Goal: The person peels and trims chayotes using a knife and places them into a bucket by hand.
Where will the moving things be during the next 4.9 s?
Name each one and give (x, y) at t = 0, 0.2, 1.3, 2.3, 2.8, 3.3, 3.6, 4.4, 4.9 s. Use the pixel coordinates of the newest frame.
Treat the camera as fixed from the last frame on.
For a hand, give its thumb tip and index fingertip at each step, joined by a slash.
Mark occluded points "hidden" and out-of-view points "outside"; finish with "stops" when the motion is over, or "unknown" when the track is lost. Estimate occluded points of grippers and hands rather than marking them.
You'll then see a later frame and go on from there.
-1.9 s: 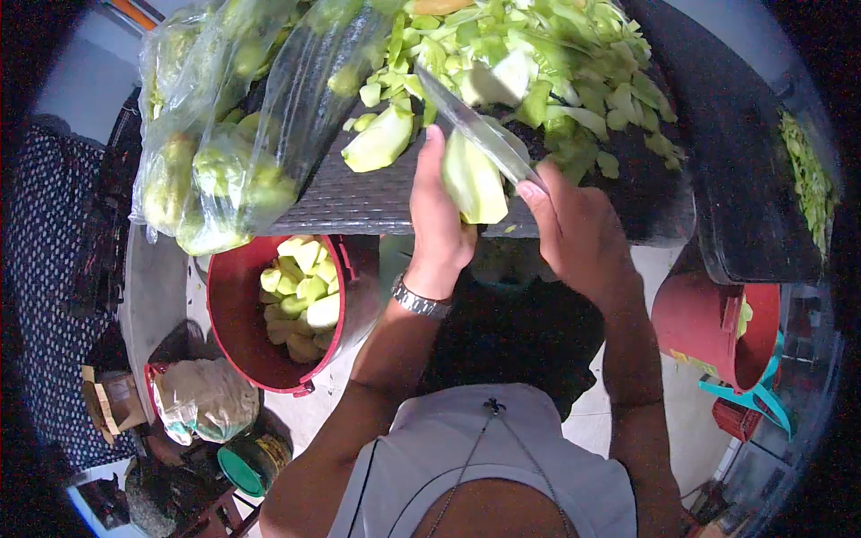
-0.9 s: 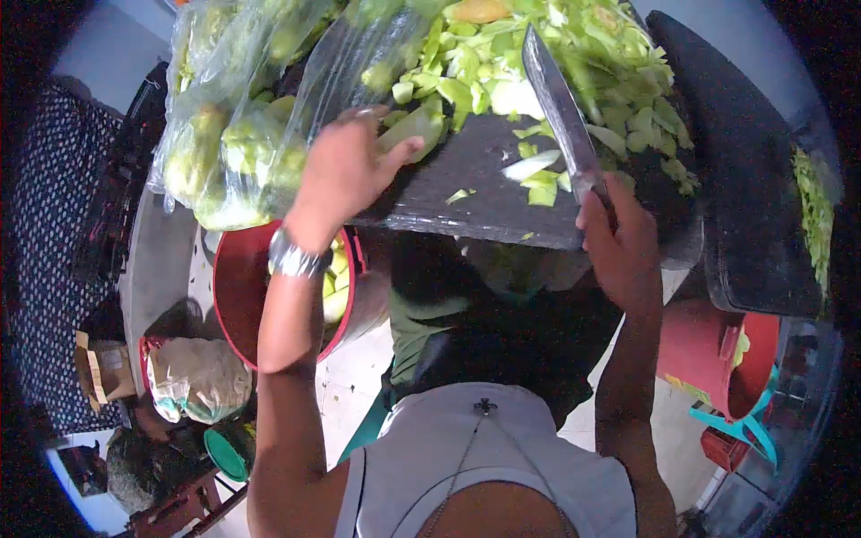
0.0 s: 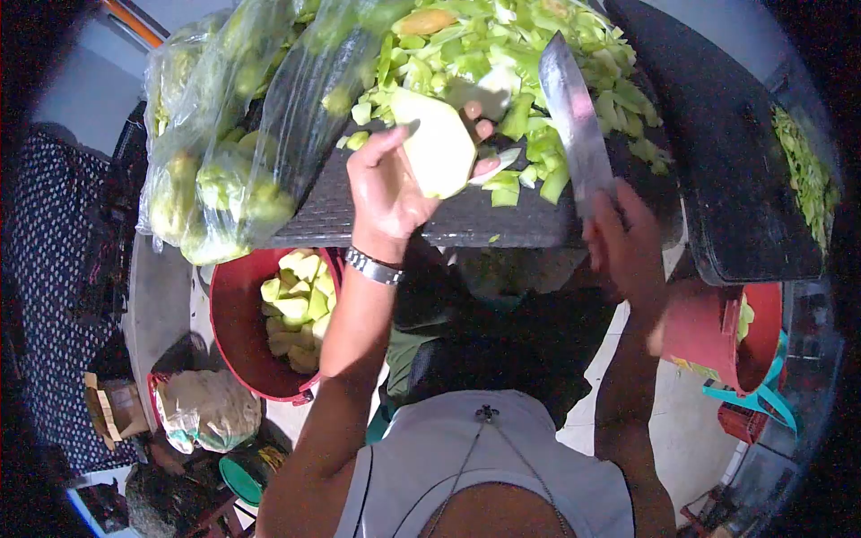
large kitchen knife: (584, 155) (540, 189) (521, 204) (515, 214) (476, 227) (454, 220) (452, 218) (462, 174) (508, 139)
peeled chayote half: (435, 143) (445, 148) (466, 172) (469, 183) (476, 174) (473, 183) (474, 184) (476, 187) (422, 175)
left hand: (401, 122)/(453, 98) (397, 107)/(452, 106) (403, 122)/(462, 121) (409, 138)/(467, 143) (397, 135)/(483, 128) (398, 152)/(477, 149) (395, 165)/(473, 151) (421, 163)/(476, 154) (363, 146)/(418, 137)
right hand: (594, 196)/(587, 204) (553, 234)/(551, 246) (521, 251)/(524, 250) (525, 249)/(515, 243) (486, 278)/(538, 216) (486, 264)/(525, 205) (480, 264)/(518, 209) (478, 228)/(514, 174) (531, 165)/(505, 211)

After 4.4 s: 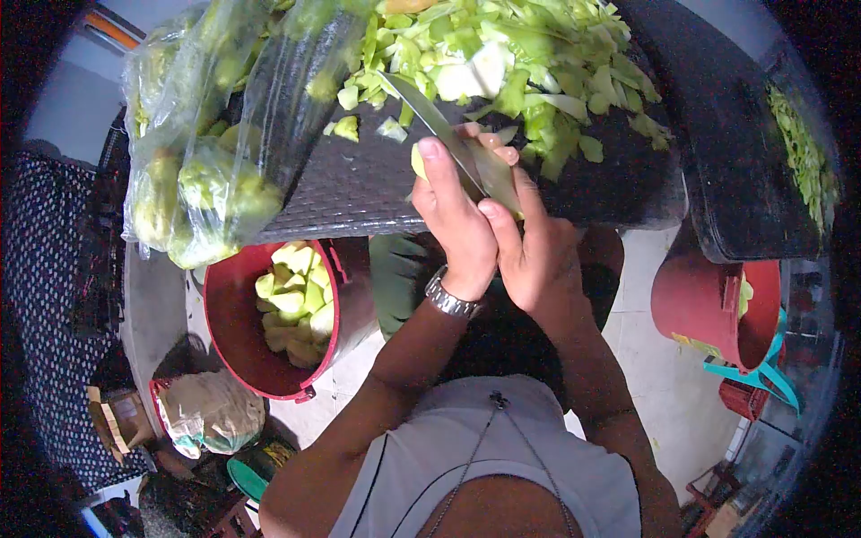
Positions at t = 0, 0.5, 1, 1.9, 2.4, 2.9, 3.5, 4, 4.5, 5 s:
large kitchen knife: (460, 155) (508, 116) (428, 144) (412, 180) (411, 161) (406, 163) (499, 162) (493, 191) (496, 216) (500, 210)
peeled chayote half: (478, 168) (418, 157) (396, 156) (428, 149) (450, 167) (460, 168) (428, 159) (429, 157) (440, 148) (451, 150)
left hand: (417, 144)/(475, 132) (352, 129)/(411, 117) (328, 133)/(402, 110) (349, 138)/(414, 106) (357, 170)/(432, 125) (364, 170)/(462, 130) (353, 132)/(426, 113) (367, 137)/(453, 116) (383, 128)/(471, 120) (401, 124)/(485, 132)
right hand: (480, 212)/(516, 152) (534, 143)/(507, 192) (459, 183)/(495, 141) (447, 240)/(493, 165) (451, 222)/(500, 151) (454, 230)/(507, 142) (516, 210)/(500, 217) (499, 231)/(495, 229) (506, 239)/(502, 260) (511, 228)/(506, 257)

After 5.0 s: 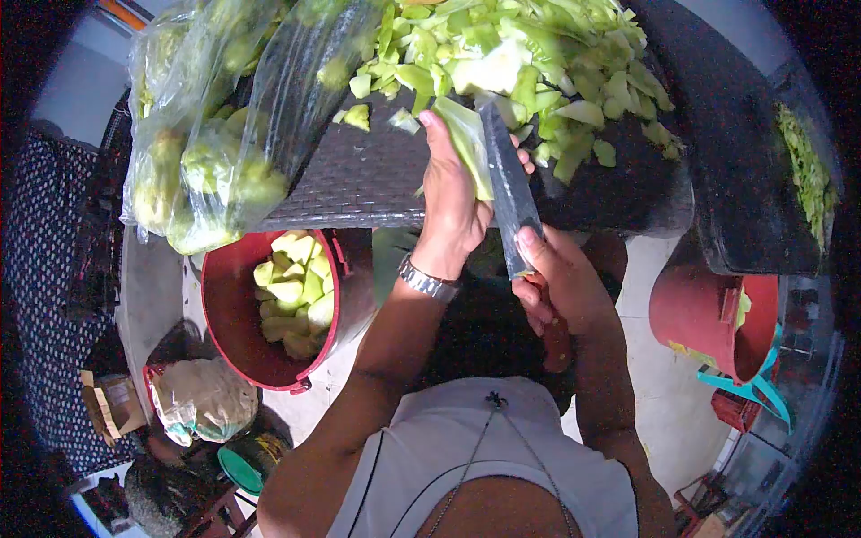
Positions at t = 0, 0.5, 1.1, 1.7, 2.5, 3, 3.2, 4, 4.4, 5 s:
large kitchen knife: (514, 208) (511, 193) (516, 191) (570, 158) (562, 19) (525, 54) (445, 158) (616, 73) (618, 83) (576, 61)
whole green chayote: (211, 164) (211, 164) (211, 164) (211, 164) (211, 164) (211, 164) (211, 164) (211, 164) (241, 159) (401, 116)
pile of chayote peels: (517, 59) (517, 59) (517, 59) (517, 59) (516, 45) (503, 33) (516, 35) stops
left hand: (418, 115)/(502, 129) (428, 91)/(496, 108) (431, 93)/(499, 119) (420, 91)/(498, 98) (322, 286)/(304, 255) (374, 262)/(360, 234) (349, 266)/(335, 246) (232, 152)/(214, 137) (233, 175)/(248, 131) (381, 58)/(408, 71)
right hand: (525, 228)/(516, 257) (526, 205)/(519, 243) (532, 201)/(532, 241) (586, 169)/(566, 194) (606, 51)/(606, 33) (556, 89)/(571, 83) (491, 168)/(518, 155) (645, 139)/(656, 123) (643, 150)/(653, 131) (597, 113)/(609, 110)

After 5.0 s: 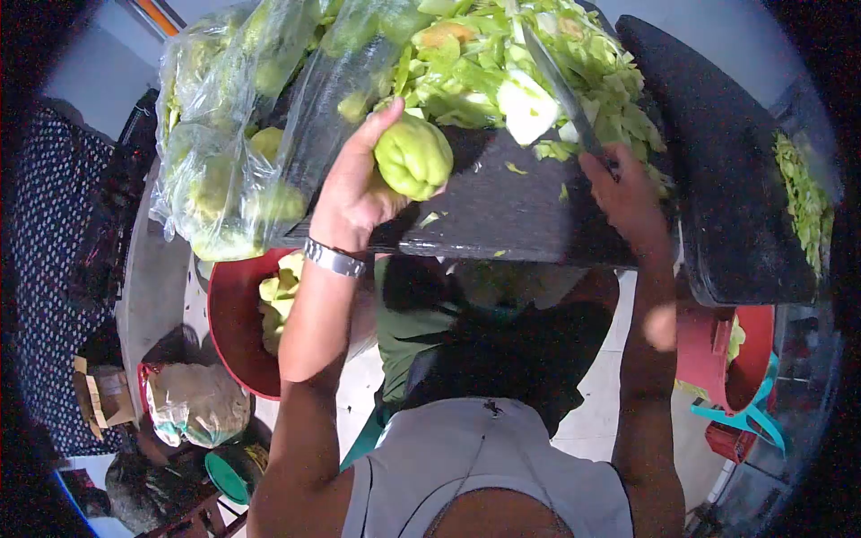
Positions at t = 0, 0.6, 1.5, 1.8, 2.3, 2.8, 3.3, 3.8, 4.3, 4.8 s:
large kitchen knife: (570, 108) (566, 124) (458, 214) (563, 126) (566, 132) (461, 222) (508, 178) (560, 124) (477, 231) (506, 181)
whole green chayote: (412, 156) (417, 179) (493, 182) (466, 180) (436, 172) (485, 177) (462, 193) (464, 176) (493, 186) (452, 191)
left hand: (397, 104)/(419, 115) (403, 156)/(425, 150) (525, 226)/(502, 179) (492, 201)/(465, 154) (434, 163)/(456, 137) (479, 190)/(475, 137) (485, 225)/(477, 154) (464, 158)/(487, 159) (502, 250)/(490, 170) (457, 234)/(455, 165)
right hand: (586, 157)/(600, 153) (586, 171)/(614, 149) (502, 250)/(545, 214) (576, 156)/(594, 176) (589, 172)/(590, 192) (503, 255)/(544, 223) (531, 204)/(568, 193) (578, 155)/(589, 169) (530, 247)/(564, 216) (544, 202)/(574, 193)

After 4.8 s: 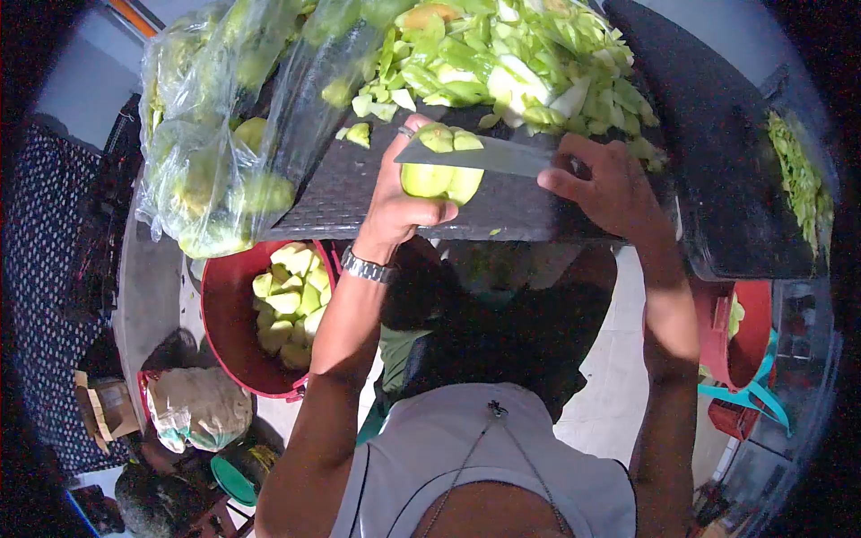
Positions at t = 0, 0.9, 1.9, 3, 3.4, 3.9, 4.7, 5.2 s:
large kitchen knife: (498, 156) (553, 115) (542, 114) (555, 111) (603, 122) (519, 135) (479, 197) (480, 188)
whole green chayote: (443, 167) (430, 119) (485, 148) (474, 156) (462, 131) (481, 145) (490, 154) (493, 148)
left hand: (450, 211)/(445, 141) (407, 144)/(411, 86) (514, 190)/(481, 125) (419, 116)/(481, 115) (427, 88)/(486, 91) (443, 101)/(486, 98) (464, 123)/(488, 115) (465, 119)/(500, 122)
right hand: (539, 175)/(569, 166) (591, 156)/(601, 176) (570, 158)/(595, 156) (574, 153)/(581, 170) (621, 149)/(596, 178) (555, 196)/(570, 191) (518, 218)/(557, 198) (517, 213)/(552, 190)

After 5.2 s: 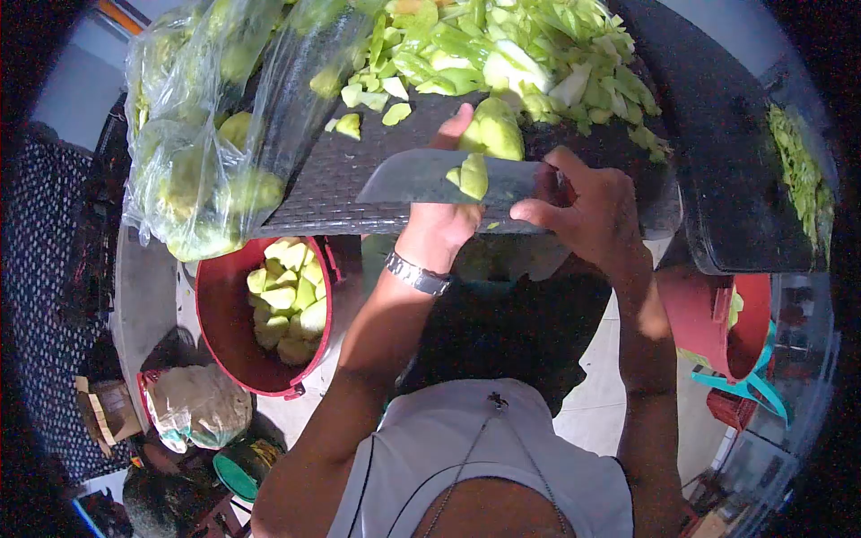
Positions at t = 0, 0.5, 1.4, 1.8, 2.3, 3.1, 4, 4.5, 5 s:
large kitchen knife: (478, 180) (484, 149) (463, 195) (454, 202) (485, 143) (467, 167) (543, 86) (458, 200) (578, 92)
left hand: (461, 107)/(498, 111) (449, 111)/(489, 114) (444, 102)/(496, 114) (456, 110)/(500, 121) (456, 112)/(492, 116) (458, 121)/(481, 116) (445, 113)/(488, 108) (457, 111)/(495, 112) (450, 102)/(482, 104)
right hand: (517, 207)/(554, 182) (529, 181)/(563, 174) (500, 234)/(543, 196) (494, 240)/(542, 193) (535, 190)/(564, 183) (513, 198)/(545, 181) (569, 145)/(587, 147) (493, 243)/(541, 191) (575, 141)/(598, 145)

